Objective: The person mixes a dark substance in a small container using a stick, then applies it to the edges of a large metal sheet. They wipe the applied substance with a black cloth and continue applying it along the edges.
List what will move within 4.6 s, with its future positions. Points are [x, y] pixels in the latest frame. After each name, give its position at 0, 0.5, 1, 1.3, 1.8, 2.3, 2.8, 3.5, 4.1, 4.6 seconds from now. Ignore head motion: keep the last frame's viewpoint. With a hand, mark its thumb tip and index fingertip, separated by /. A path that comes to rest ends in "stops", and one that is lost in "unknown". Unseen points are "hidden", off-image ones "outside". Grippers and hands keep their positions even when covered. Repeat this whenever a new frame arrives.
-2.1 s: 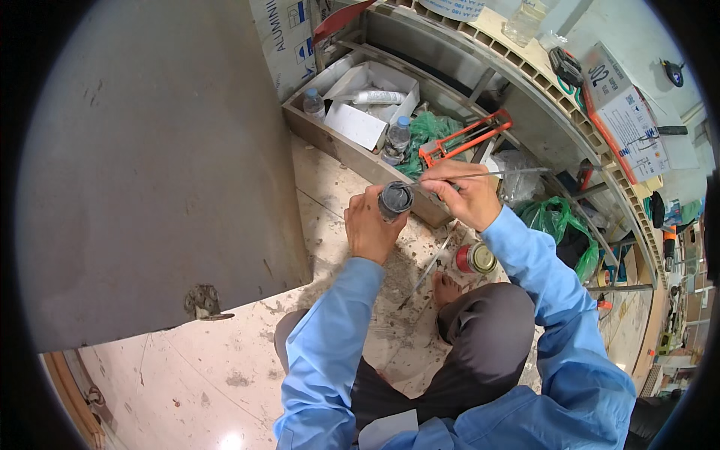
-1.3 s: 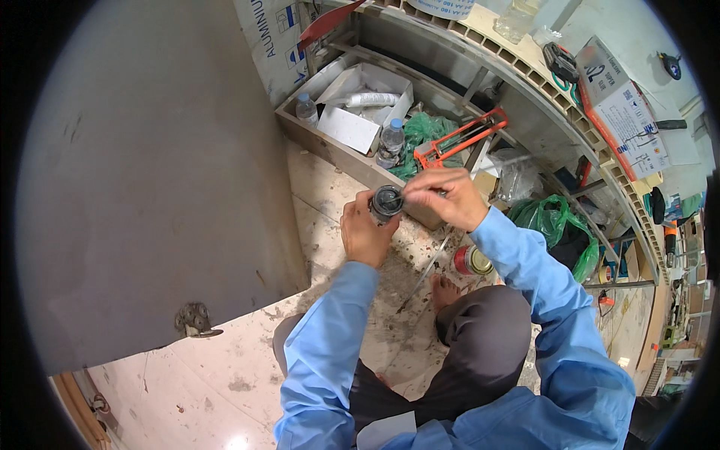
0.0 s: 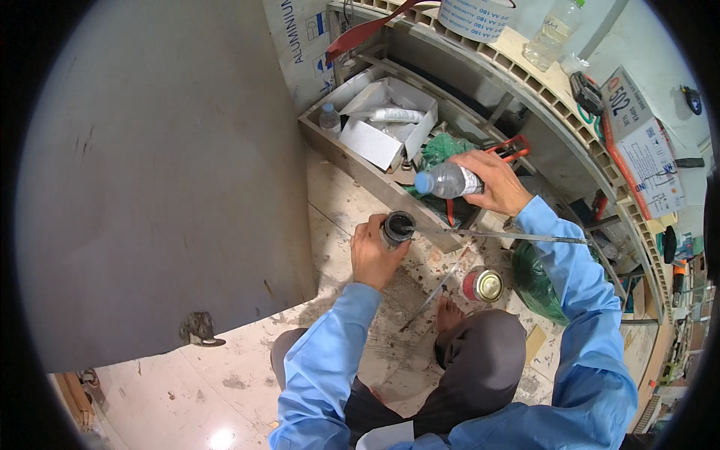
long flat metal stirring stick: [501, 235] [510, 240] [513, 245] [513, 245] [513, 251] [511, 260] [511, 259] [512, 257] [513, 257] [496, 241]
clear plastic bottle with blue cap: [453, 180] [469, 188] [468, 175] [463, 174] [457, 175] [456, 179] [456, 178] [454, 177] [458, 177] [463, 188]
right hand: [468, 195]/[452, 160] [476, 185]/[449, 178] [468, 180]/[452, 174] [461, 180]/[448, 174] [453, 187]/[440, 179] [451, 189]/[439, 182] [452, 186]/[440, 178] [454, 184]/[440, 175] [457, 185]/[443, 177] [452, 195]/[461, 167]

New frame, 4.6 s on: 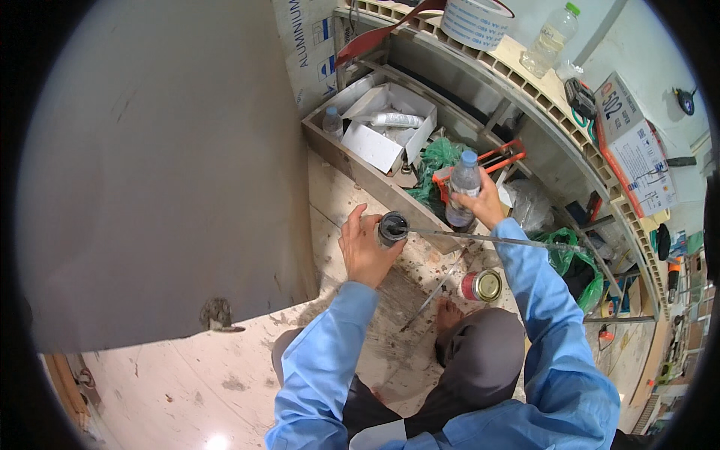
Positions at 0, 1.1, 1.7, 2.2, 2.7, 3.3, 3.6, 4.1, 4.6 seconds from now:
small container of dark paste: [391, 228] [411, 230] stops
long flat metal stirring stick: [495, 240] [497, 203] [478, 182] [506, 166] [505, 174] [496, 174] [497, 172] [504, 168] [512, 175]
clear plastic bottle with blue cap: [464, 189] [411, 166] stops
left hand: [401, 242]/[380, 221] [417, 245]/[401, 220] stops
right hand: [452, 196]/[461, 170] [436, 229]/[434, 228] [436, 210]/[438, 213] [436, 205]/[438, 204] [435, 211]/[435, 213] [428, 227]/[426, 227] [434, 215]/[435, 215] [438, 208]/[436, 206] [437, 212]/[436, 212]

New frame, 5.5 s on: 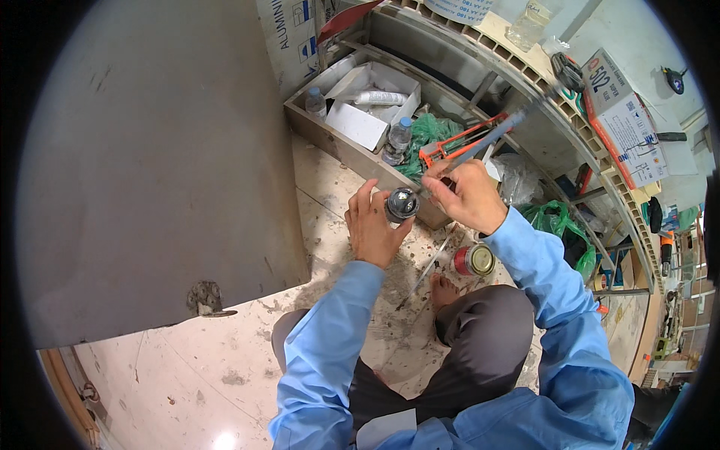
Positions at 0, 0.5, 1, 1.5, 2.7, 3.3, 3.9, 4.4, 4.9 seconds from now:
long flat metal stirring stick: [489, 139] [490, 140] [497, 135] [499, 133] [497, 144] [479, 131] [501, 153] [495, 145] [496, 145]

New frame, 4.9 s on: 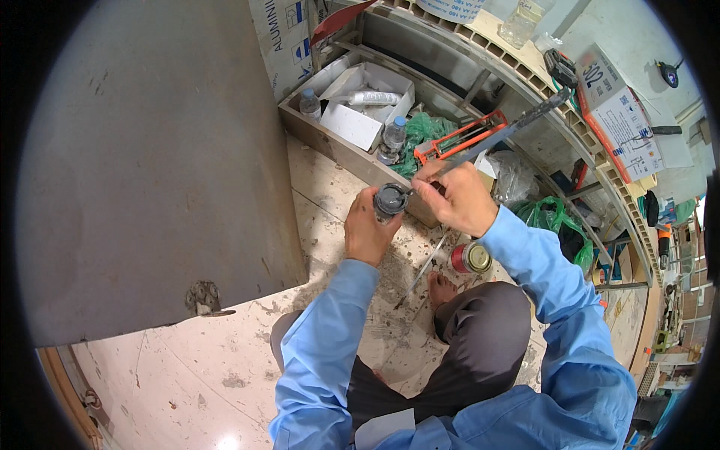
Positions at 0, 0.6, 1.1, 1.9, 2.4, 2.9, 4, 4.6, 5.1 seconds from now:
long flat metal stirring stick: [489, 142] [482, 138] [472, 128] [473, 127] [489, 134] [488, 127] [492, 139] [464, 141] [492, 131]
right hand: [419, 188]/[420, 185] [412, 181]/[414, 182] [407, 189]/[410, 191] [407, 185]/[409, 189] [410, 179]/[411, 182] [417, 173]/[419, 176] [415, 184]/[416, 183] [415, 183]/[416, 183] [421, 177]/[423, 179]

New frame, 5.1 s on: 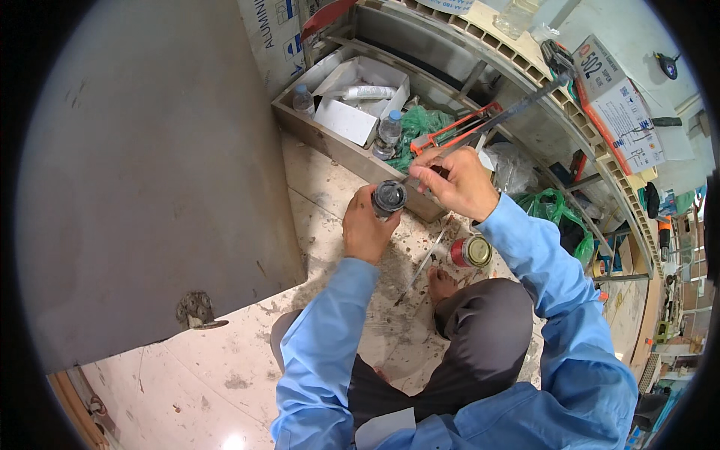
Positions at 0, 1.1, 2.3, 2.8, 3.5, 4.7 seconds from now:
small container of dark paste: [389, 198] [371, 203] [372, 179] [403, 135] [588, 83] [549, 138]
long flat metal stirring stick: [489, 124] [499, 251] [489, 238] stops
left hand: [397, 210]/[376, 189] [381, 215]/[361, 195] [380, 190]/[365, 170] [419, 155]/[398, 119] [601, 119]/[573, 51] [572, 185]/[517, 91]
right hand: [417, 172]/[419, 174] [499, 219]/[492, 201] [662, 196]/[663, 193] [674, 195]/[674, 195] [603, 43]/[598, 40] [539, 50]/[538, 51]

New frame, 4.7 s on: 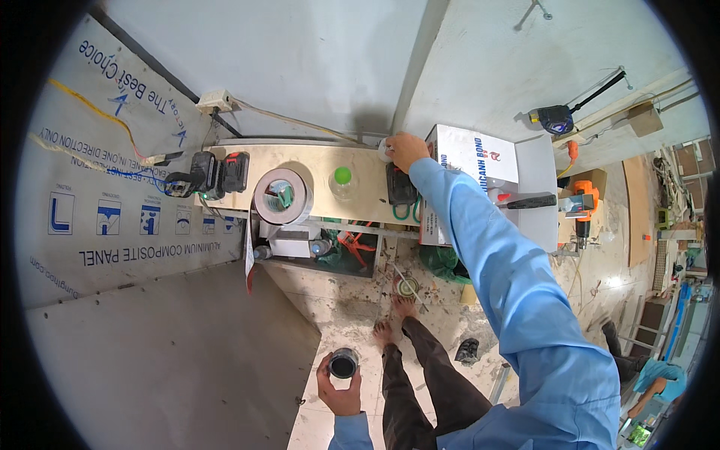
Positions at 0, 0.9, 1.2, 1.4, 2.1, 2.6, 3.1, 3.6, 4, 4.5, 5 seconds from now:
small container of dark paste: [343, 366] [355, 352] [473, 330] [552, 303] [651, 281] [670, 259] [680, 246] [685, 253] [688, 260] [687, 279] [681, 314]
white cotton swab: hidden [511, 337] hidden hidden hidden hidden hidden hidden [664, 308] [667, 329] [666, 327]
left hand: [357, 369]/[330, 359] [371, 360]/[348, 341] [473, 344]/[477, 318] [547, 313]/[561, 294] [648, 291]/[653, 276] [669, 265]/[671, 255] [679, 252]/[680, 245] [685, 257]/[686, 252] [687, 263]/[688, 259] [686, 281]/[688, 280] [681, 313]/[681, 315]
right hand: [390, 152]/[391, 148] [520, 314]/[523, 320] [491, 393]/[488, 394] [493, 394]/[489, 390] [598, 335]/[595, 335] [606, 329]/[604, 330] [652, 297]/[651, 298] [641, 306]/[640, 306] [664, 307]/[662, 308] [667, 326]/[666, 327] [667, 324]/[666, 324]

